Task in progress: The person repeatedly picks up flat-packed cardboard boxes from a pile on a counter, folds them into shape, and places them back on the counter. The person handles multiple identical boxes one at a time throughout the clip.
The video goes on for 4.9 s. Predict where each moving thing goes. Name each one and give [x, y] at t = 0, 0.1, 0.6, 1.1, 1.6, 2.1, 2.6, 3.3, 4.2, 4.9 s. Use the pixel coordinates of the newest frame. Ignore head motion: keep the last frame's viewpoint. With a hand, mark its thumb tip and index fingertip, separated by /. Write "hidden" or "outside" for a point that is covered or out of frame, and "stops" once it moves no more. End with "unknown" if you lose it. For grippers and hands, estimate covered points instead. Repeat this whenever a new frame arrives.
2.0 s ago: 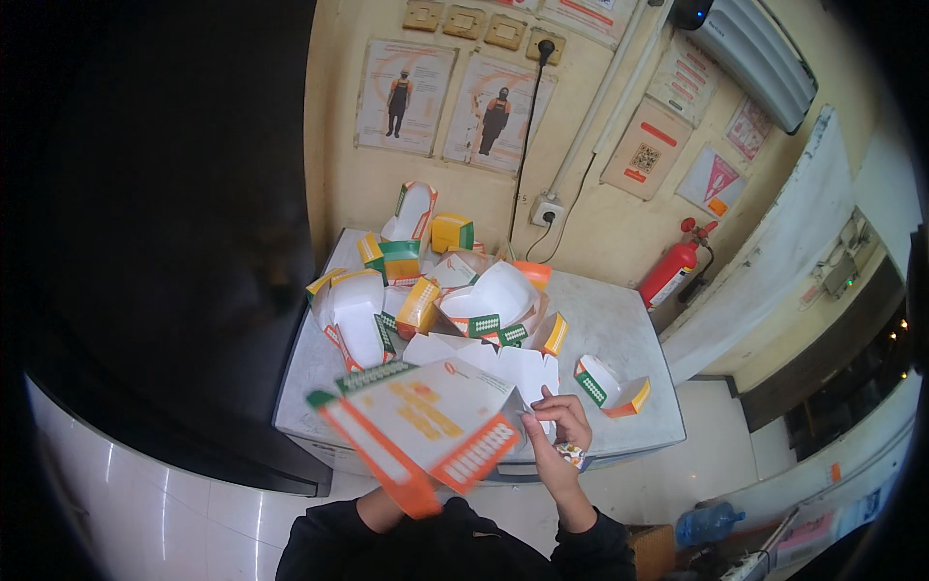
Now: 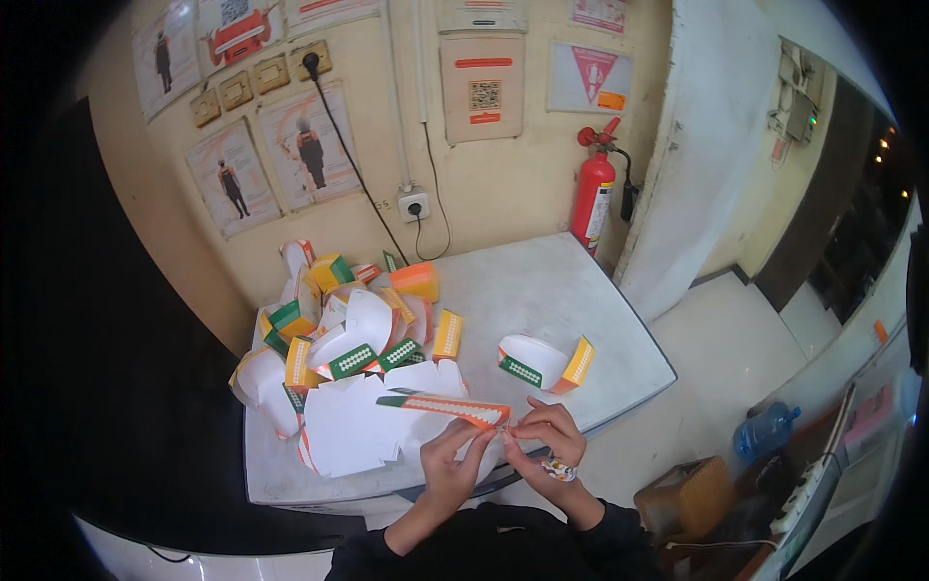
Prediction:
white, orange, green and yellow cardboard food box: [457, 421] [446, 431] [439, 409] [484, 408] [511, 434] [508, 415] [523, 421] [537, 414] [526, 451] [490, 336]
left hand: [489, 435]/[486, 425] [488, 444]/[487, 433] [488, 428]/[485, 421] [464, 424]/[468, 405] [497, 435]/[494, 430] [501, 436]/[497, 435] [521, 455]/[513, 453] [519, 448]/[509, 445] [512, 498]/[508, 481] [408, 457]/[359, 422]
right hand: [506, 437]/[513, 433] [510, 442]/[518, 436] [490, 453]/[495, 420] [508, 451]/[504, 421] [536, 429]/[538, 419] [517, 448]/[525, 445] [525, 457]/[532, 456] [531, 459]/[534, 454] [512, 477]/[510, 478] [444, 397]/[442, 367]

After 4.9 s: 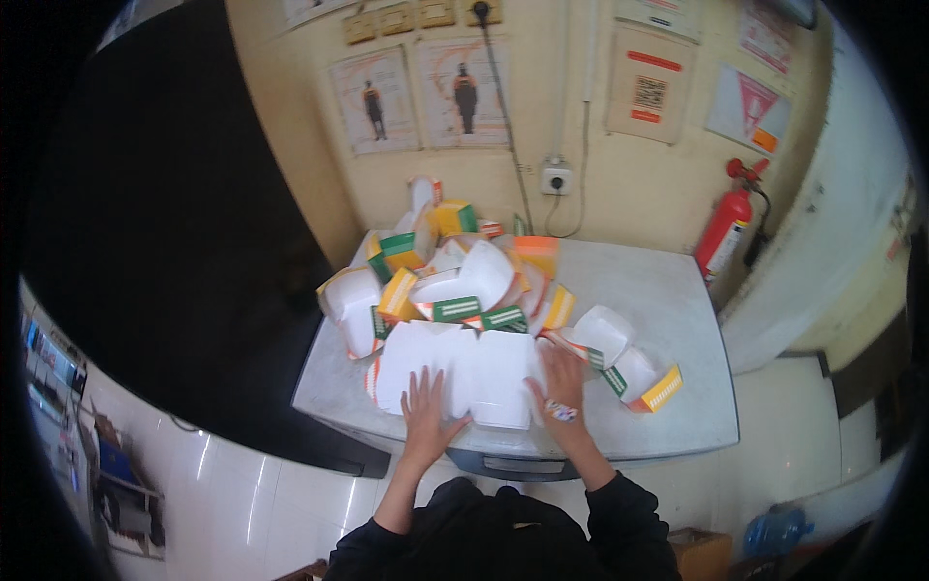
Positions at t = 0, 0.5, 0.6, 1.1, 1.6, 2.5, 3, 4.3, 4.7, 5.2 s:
white, orange, green and yellow cardboard food box: [462, 373] [457, 371] [456, 373] [445, 369] [391, 354] [385, 396] [392, 356] [675, 446] [674, 436] [651, 457]
left hand: [468, 423]/[436, 373] [412, 418]/[378, 376] [409, 417]/[381, 377] [402, 417]/[387, 378] [386, 360]/[371, 348] [376, 410]/[387, 400] [392, 381]/[397, 370] [628, 536]/[646, 536] [629, 472]/[609, 408] [618, 475]/[615, 443]
right hand: [530, 379]/[540, 349] [420, 416]/[422, 380] [422, 419]/[423, 383] [426, 404]/[423, 385] [413, 380]/[410, 373] [451, 347]/[463, 327] [407, 421]/[414, 409] [655, 520]/[669, 497] [683, 545]/[693, 529] [672, 544]/[677, 547]

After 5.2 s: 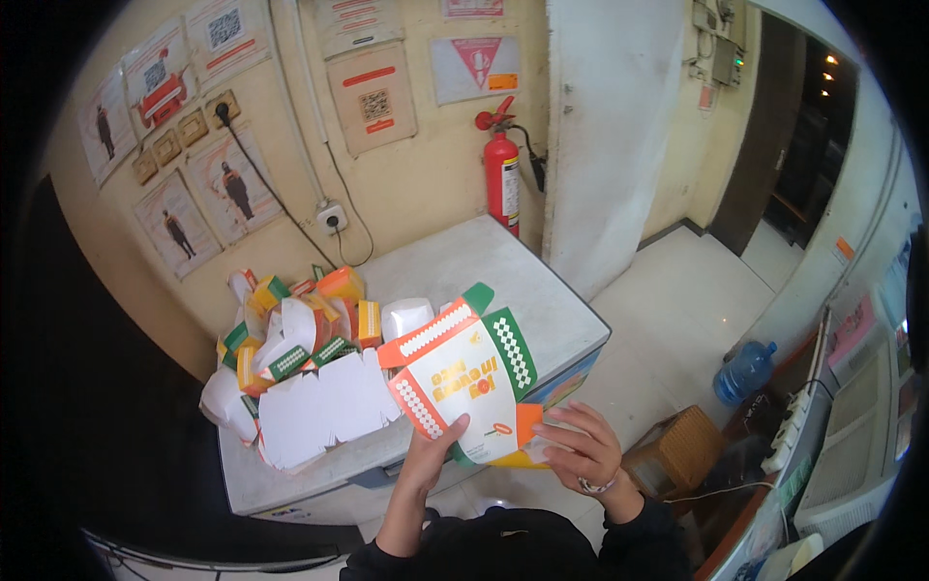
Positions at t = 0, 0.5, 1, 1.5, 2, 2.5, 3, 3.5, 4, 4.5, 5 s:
white, orange, green and yellow cardboard food box: [464, 385] [485, 390] [497, 380] [453, 448] [459, 452] [484, 442] [511, 469] [497, 459] [472, 426] [513, 430] [522, 438]
left hand: [465, 417]/[455, 395] [479, 431]/[466, 402] [507, 445]/[498, 416] [493, 438]/[473, 423] [485, 477]/[466, 457] [539, 467]/[530, 446] [477, 457]/[475, 443] [514, 466]/[509, 462] [495, 461]/[491, 445] [488, 445]/[490, 429] [495, 449]/[493, 444]
right hand: [548, 446]/[549, 446] [573, 438]/[573, 439] [585, 421]/[611, 410] [533, 438]/[538, 435] [519, 450]/[520, 425] [512, 468]/[510, 457] [528, 471]/[533, 463] [524, 457]/[533, 454] [501, 472]/[506, 437] [527, 461]/[525, 439] [535, 442]/[539, 430]

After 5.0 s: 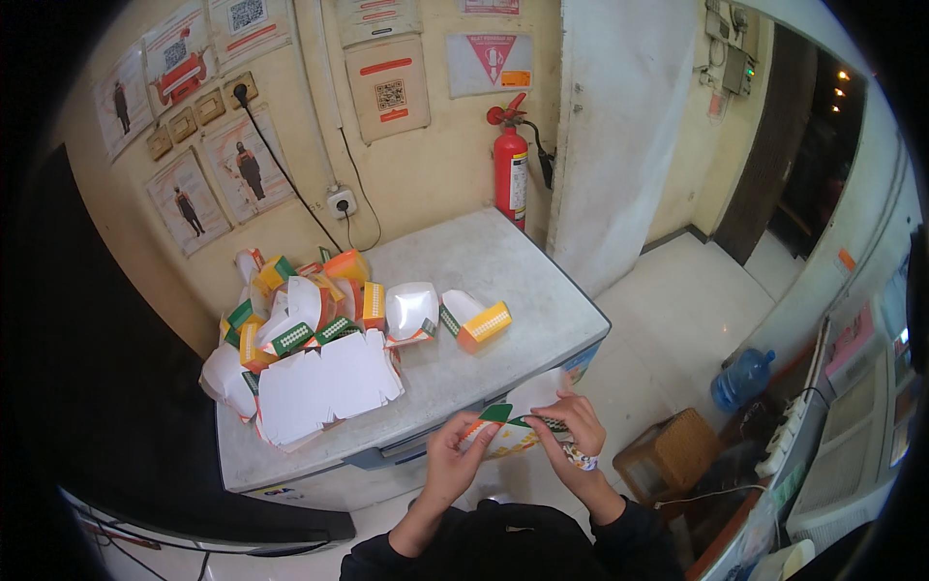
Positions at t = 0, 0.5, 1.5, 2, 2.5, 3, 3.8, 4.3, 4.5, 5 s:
white, orange, green and yellow cardboard food box: [520, 418] [528, 421] [483, 427] [420, 300] [413, 336] stops
left hand: [492, 428]/[490, 424] [486, 425]/[478, 438] [440, 455]/[437, 461] [329, 424]/[287, 397] [311, 447]/[276, 418] [300, 440]/[283, 417] [290, 418]/[276, 408] [271, 427]/[292, 419] [288, 425]/[300, 422] [297, 440]/[284, 424]
right hand: [532, 423]/[537, 410] [507, 460]/[511, 460] [460, 477]/[448, 463] [374, 333]/[373, 304] [318, 440]/[305, 410] [316, 435]/[304, 413] [321, 434]/[302, 416] [346, 421]/[315, 399] [343, 446]/[321, 422] [319, 435]/[312, 421]

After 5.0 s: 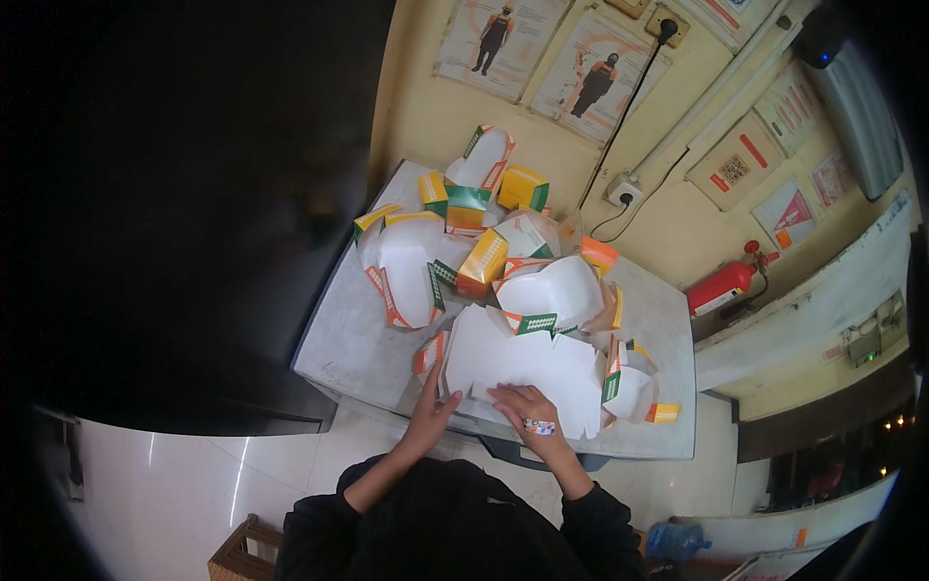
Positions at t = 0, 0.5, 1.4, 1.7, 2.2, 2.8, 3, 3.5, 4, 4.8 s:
white, orange, green and yellow cardboard food box: [523, 370] [529, 369] [514, 381] [540, 393] [603, 434] [672, 464] [649, 518] [662, 516] [655, 523] [653, 504]
left hand: [462, 395]/[442, 358] [464, 388]/[444, 341] [519, 366]/[503, 355] [570, 395]/[558, 399] [608, 445]/[607, 432] [669, 496]/[673, 483] [659, 517]/[667, 519] [656, 545]/[664, 539] [643, 558]/[656, 556] [637, 519]/[631, 499]
right hand: [495, 409]/[496, 390] [488, 407]/[492, 385] [546, 395]/[549, 388] [578, 422]/[576, 418] [656, 437]/[678, 415] [658, 521]/[679, 517] [673, 546]/[681, 544] [668, 556]/[682, 553] [649, 556]/[664, 543] [677, 566]/[680, 567]

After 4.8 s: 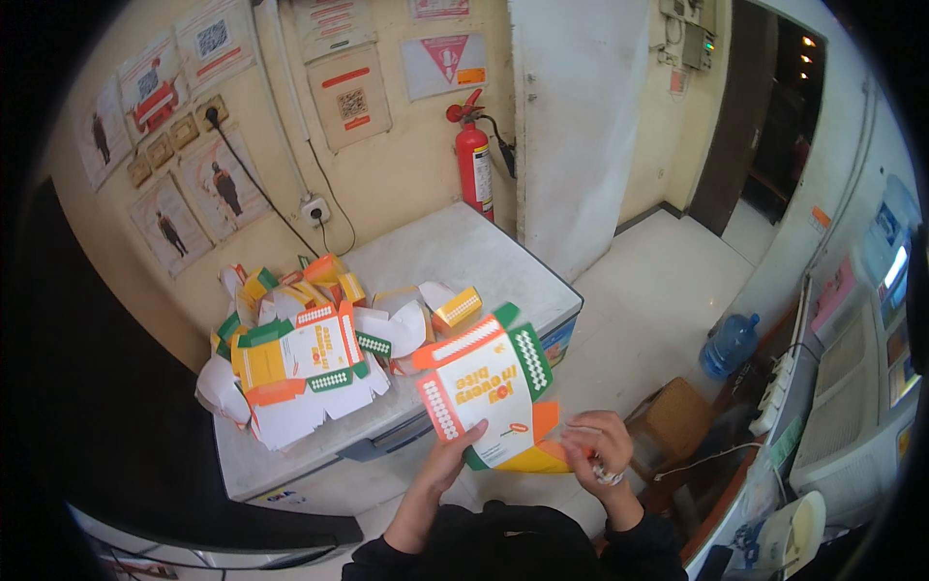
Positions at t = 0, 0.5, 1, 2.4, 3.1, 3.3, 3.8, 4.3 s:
white, orange, green and yellow cardboard food box: [491, 395] [475, 405] [487, 399] [447, 433] [466, 460] [460, 453] [448, 436] [477, 436]
left hand: [481, 424]/[479, 407] [474, 442]/[469, 418] [498, 457]/[487, 419] [515, 459]/[502, 444] [471, 451]/[463, 447] [486, 457]/[481, 453] [473, 449]/[468, 441] [473, 448]/[482, 436]
right hand: [570, 436]/[571, 436] [552, 446]/[556, 444] [572, 412]/[594, 388] [491, 477]/[485, 460] [502, 461]/[505, 456] [503, 454]/[508, 452] [480, 457]/[479, 435] [488, 460]/[481, 432]

